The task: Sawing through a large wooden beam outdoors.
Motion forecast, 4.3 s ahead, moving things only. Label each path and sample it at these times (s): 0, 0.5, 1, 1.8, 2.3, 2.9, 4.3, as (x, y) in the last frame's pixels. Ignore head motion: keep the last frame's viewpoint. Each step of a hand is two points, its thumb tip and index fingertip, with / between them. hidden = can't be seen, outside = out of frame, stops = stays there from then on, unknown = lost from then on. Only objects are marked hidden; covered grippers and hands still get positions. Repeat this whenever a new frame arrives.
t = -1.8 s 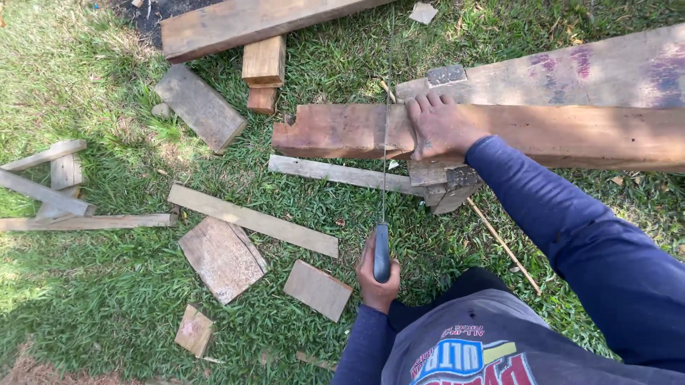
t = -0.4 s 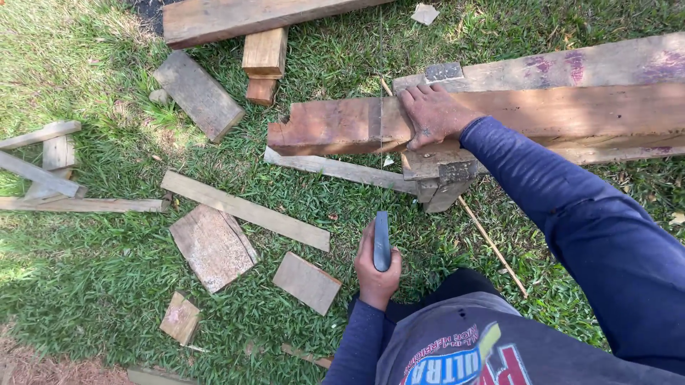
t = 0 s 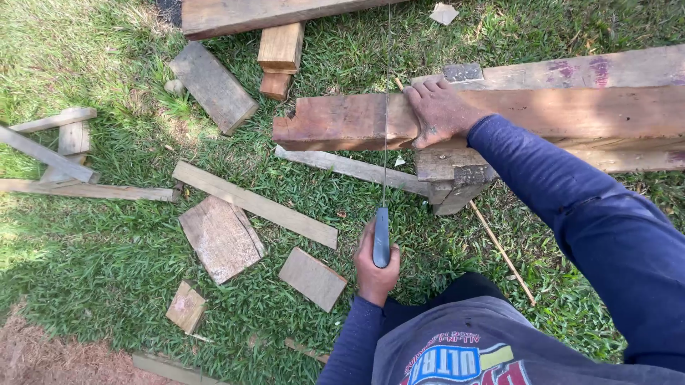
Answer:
hand saw with dark grey handle: (382, 217) (385, 215) (387, 265) (390, 245) (387, 267) (392, 204) (386, 188)
left hand: (393, 246)/(376, 217) (404, 244)/(377, 214) (402, 293)/(378, 262) (405, 269)/(384, 241) (398, 293)/(380, 263) (403, 232)/(384, 202) (398, 213)/(380, 186)
right hand: (418, 150)/(409, 90) (413, 149)/(412, 87) (408, 149)/(410, 87) (410, 147)/(410, 84) (406, 144)/(412, 86) stops

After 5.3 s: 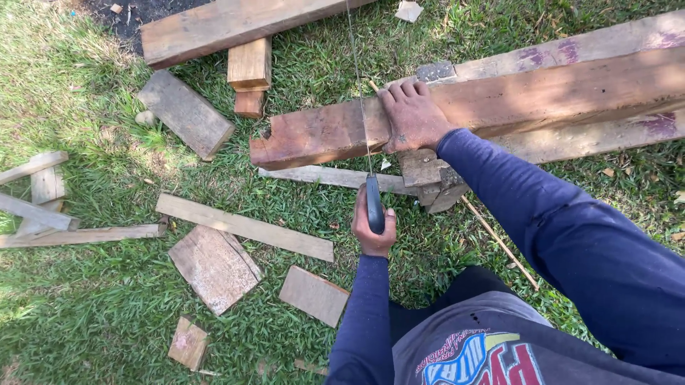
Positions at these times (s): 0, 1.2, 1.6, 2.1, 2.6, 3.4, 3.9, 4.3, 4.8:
hand saw with dark grey handle: (372, 185) (378, 213) (385, 282) (372, 191) (369, 181) (368, 169) (383, 267) (368, 153) (380, 268)
left hand: (388, 209)/(366, 184) (401, 233)/(392, 240) (401, 301)/(393, 305) (392, 216)/(385, 220) (388, 207)/(379, 211) (387, 194)/(380, 198) (401, 289)/(392, 293) (385, 177)/(380, 179) (398, 285)/(391, 290)

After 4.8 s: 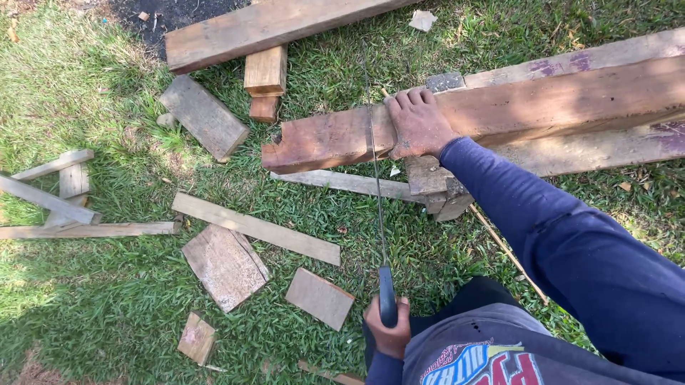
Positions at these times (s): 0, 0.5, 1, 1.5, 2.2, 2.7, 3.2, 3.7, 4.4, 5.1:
hand saw with dark grey handle: (385, 276) (377, 176) (378, 191) (384, 276) (377, 214) (375, 194) (335, 263) (336, 271) (323, 276) (316, 287)
large reddish wooden beam with notched end: (495, 113) (503, 115) (497, 113) (492, 116) (493, 117) (495, 114) (489, 146) (487, 153) (493, 158) (491, 177)
left hand: (403, 294)/(396, 298) (395, 199)/(389, 203) (393, 214)/(388, 215) (401, 297)/(393, 301) (394, 239)/(386, 242) (390, 215)/(383, 218) (357, 290)/(349, 292) (356, 296)/(349, 298) (346, 302)/(339, 305) (339, 312)/(332, 317)
right hand: (396, 156)/(392, 101) (398, 156)/(395, 99) (399, 152)/(394, 96) (395, 152)/(397, 99) (396, 153)/(395, 99) (394, 153)/(394, 95) (392, 179)/(390, 136) (383, 193)/(387, 147) (465, 192)/(484, 116) (483, 206)/(507, 155)

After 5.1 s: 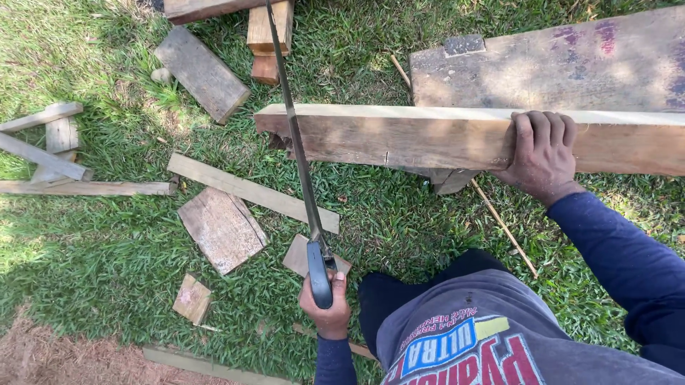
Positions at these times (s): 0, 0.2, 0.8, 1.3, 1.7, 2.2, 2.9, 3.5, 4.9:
hand saw with dark grey handle: (316, 249) (314, 259) (321, 268) (320, 263) (322, 262) (320, 250) (341, 228) (378, 223) (379, 232)
large reddish wooden beam with notched end: (499, 139) (497, 139) (489, 131) (482, 121) (481, 121) (480, 119) (484, 117) (500, 109) (496, 96)
left hand: (339, 274)/(332, 278) (339, 282)/(330, 287) (345, 290)/(338, 295) (346, 287)/(338, 293) (348, 285)/(341, 291) (344, 272)/(337, 278) (364, 256)/(355, 257) (399, 253)/(388, 255) (396, 264)/(387, 267)
right hand: (487, 170)/(518, 115) (487, 169)/(515, 120) (483, 160)/(500, 104) (476, 156)/(480, 88) (475, 155)/(478, 89) (472, 154)/(476, 86) (466, 151)/(482, 83) (446, 147)/(445, 83) (415, 136)/(421, 80)

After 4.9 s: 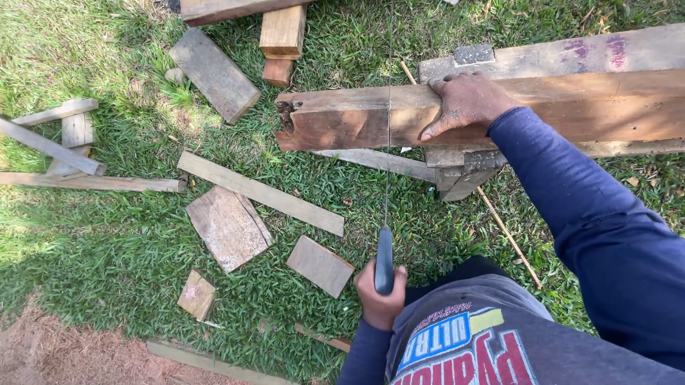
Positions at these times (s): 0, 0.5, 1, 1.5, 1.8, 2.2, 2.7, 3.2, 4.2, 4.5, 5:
hand saw with dark grey handle: (385, 236) (388, 256) (385, 183) (386, 270) (385, 183) (380, 227) (382, 232) (380, 207) (382, 191) (380, 181) (398, 184)
large reddish wooden beam with notched end: (507, 109) (505, 110) (512, 107) (511, 107) (516, 109) (507, 110) (514, 105) (508, 97) (511, 97) (511, 103) (520, 90)
left hand: (401, 269)/(392, 271) (403, 285)/(396, 287) (401, 213)/(392, 213) (400, 295)/(392, 298) (402, 211)/(393, 213) (398, 253)/(389, 255) (400, 262)/(390, 262) (396, 238)/(387, 240) (398, 221)/(390, 225) (393, 211)/(386, 214) (413, 216)/(384, 184)
right hand: (426, 144)/(434, 89) (426, 141)/(435, 92) (426, 139)/(432, 90) (425, 142)/(431, 88) (426, 143)/(434, 91) (425, 139)/(429, 90) (423, 138)/(429, 86) (418, 120)/(440, 85) (415, 110)/(429, 72) (418, 122)/(428, 68) (419, 131)/(426, 70)

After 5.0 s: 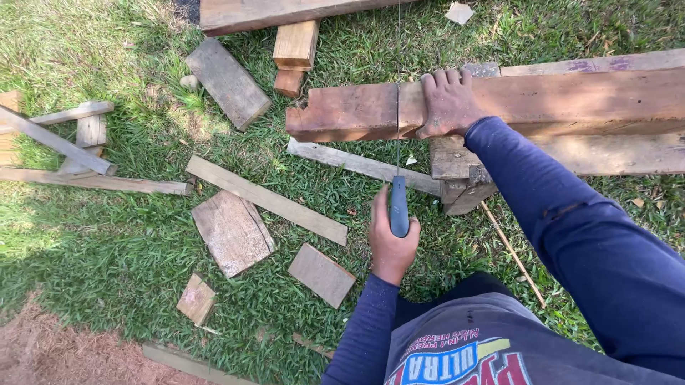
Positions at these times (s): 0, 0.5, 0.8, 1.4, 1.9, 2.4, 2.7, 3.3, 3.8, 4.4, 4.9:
hand saw with dark grey handle: (398, 185) (389, 229) (394, 164) (393, 208) (395, 213) (393, 169) (393, 212) (394, 172) (391, 220) (391, 262) (375, 161)
large reddish wooden beam with notched end: (516, 105) (510, 106) (512, 110) (514, 106) (514, 104) (520, 108) (512, 105) (518, 101) (516, 104) (512, 105) (544, 101)
left hand: (412, 217)/(384, 185) (398, 266)/(383, 232) (404, 194)/(386, 168) (402, 240)/(383, 211) (404, 244)/(386, 215) (401, 197)/(387, 171) (402, 244)/(383, 216) (403, 201)/(388, 175) (397, 248)/(380, 221) (400, 283)/(381, 254) (384, 192)/(371, 168)
right hand: (420, 141)/(428, 83) (416, 140)/(424, 86) (417, 141)/(423, 84) (417, 139)/(421, 83) (415, 139)/(421, 82) (419, 137)/(421, 77) (415, 140)/(421, 79) (417, 139)/(421, 80) (416, 137)/(421, 81) (413, 140)/(418, 79) (400, 132)/(414, 74)

